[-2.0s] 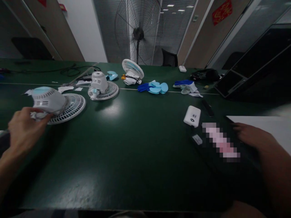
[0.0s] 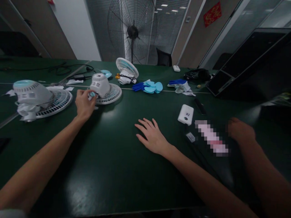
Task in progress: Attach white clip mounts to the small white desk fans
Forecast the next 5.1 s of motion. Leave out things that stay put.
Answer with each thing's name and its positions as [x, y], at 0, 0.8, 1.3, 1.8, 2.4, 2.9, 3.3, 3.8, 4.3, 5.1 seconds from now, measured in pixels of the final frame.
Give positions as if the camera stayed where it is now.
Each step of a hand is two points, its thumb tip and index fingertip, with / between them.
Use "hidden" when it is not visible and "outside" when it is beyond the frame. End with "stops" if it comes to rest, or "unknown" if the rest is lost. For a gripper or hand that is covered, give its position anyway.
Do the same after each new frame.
white desk fan with open motor top: [104, 89] [94, 85] [101, 92] [137, 107] stops
white plastic clip mount: hidden [91, 104] [103, 109] [115, 118] [131, 131] [125, 126] [127, 125] [125, 123] [125, 121] [128, 122]
small light blue knob: [92, 94] [102, 104] [102, 104] [147, 127] [152, 124] [148, 128] [148, 127] [145, 124] [135, 117] [138, 116]
left hand: [97, 95]/[93, 92] [88, 92]/[81, 89] [101, 103]/[99, 103] [132, 121]/[130, 123] [131, 129]/[131, 127] [127, 126]/[128, 125] [130, 128]/[130, 128] [128, 126]/[125, 121] [129, 124]/[127, 119] [130, 125]/[129, 117]
right hand: [138, 136]/[135, 125] [138, 136]/[135, 125] [139, 135]/[136, 122] [145, 127]/[147, 117] [150, 126]/[148, 122] [145, 129]/[143, 125] [145, 127]/[141, 125] [144, 128]/[139, 122] [137, 122]/[130, 116] [139, 120]/[136, 116]

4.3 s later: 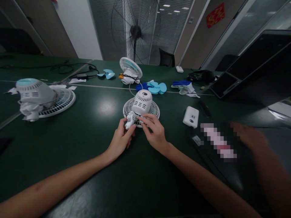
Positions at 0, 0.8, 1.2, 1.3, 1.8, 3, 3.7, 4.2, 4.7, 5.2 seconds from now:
white plastic clip mount: [130, 122] [133, 123] [134, 123] [132, 122] [134, 124] [137, 124] [138, 125] [137, 124] stops
small light blue knob: [139, 118] [142, 117] [145, 116] [143, 116] [141, 118] stops
left hand: [135, 126]/[132, 120] [136, 127]/[135, 119] [136, 127]/[134, 118] [135, 126]/[134, 118] [137, 129]/[135, 118] stops
right hand: [144, 125]/[137, 118] [145, 122]/[143, 118] [146, 121]/[145, 117] [147, 120]/[146, 117] [144, 122]/[143, 119] [145, 121]/[140, 117] [145, 120]/[145, 126] [144, 120]/[144, 122] [145, 121]/[141, 116] [144, 122]/[142, 117]

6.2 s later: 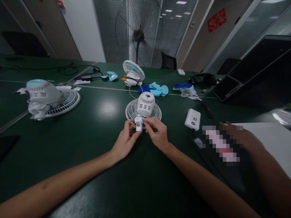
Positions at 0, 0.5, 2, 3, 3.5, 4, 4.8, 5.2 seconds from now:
left hand: [139, 131]/[136, 122] [139, 132]/[136, 122] [139, 132]/[136, 121] [139, 132]/[136, 120] [139, 133]/[140, 121] [139, 125]/[133, 119] stops
right hand: [146, 124]/[142, 121] [148, 121]/[146, 124] [148, 124]/[141, 119] [146, 127]/[141, 128] [146, 124]/[143, 122] [144, 126]/[141, 120] [144, 125]/[140, 121] [144, 125]/[141, 123]

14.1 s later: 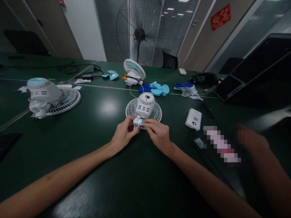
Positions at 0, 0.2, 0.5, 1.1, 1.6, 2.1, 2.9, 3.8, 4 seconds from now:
right hand: [146, 126]/[141, 125] [146, 126]/[141, 125] [145, 125]/[142, 124] [143, 124]/[143, 124] [155, 128]/[146, 119] [154, 127]/[144, 120] [152, 128]/[144, 122] [145, 124]/[143, 124] [145, 124]/[143, 126]

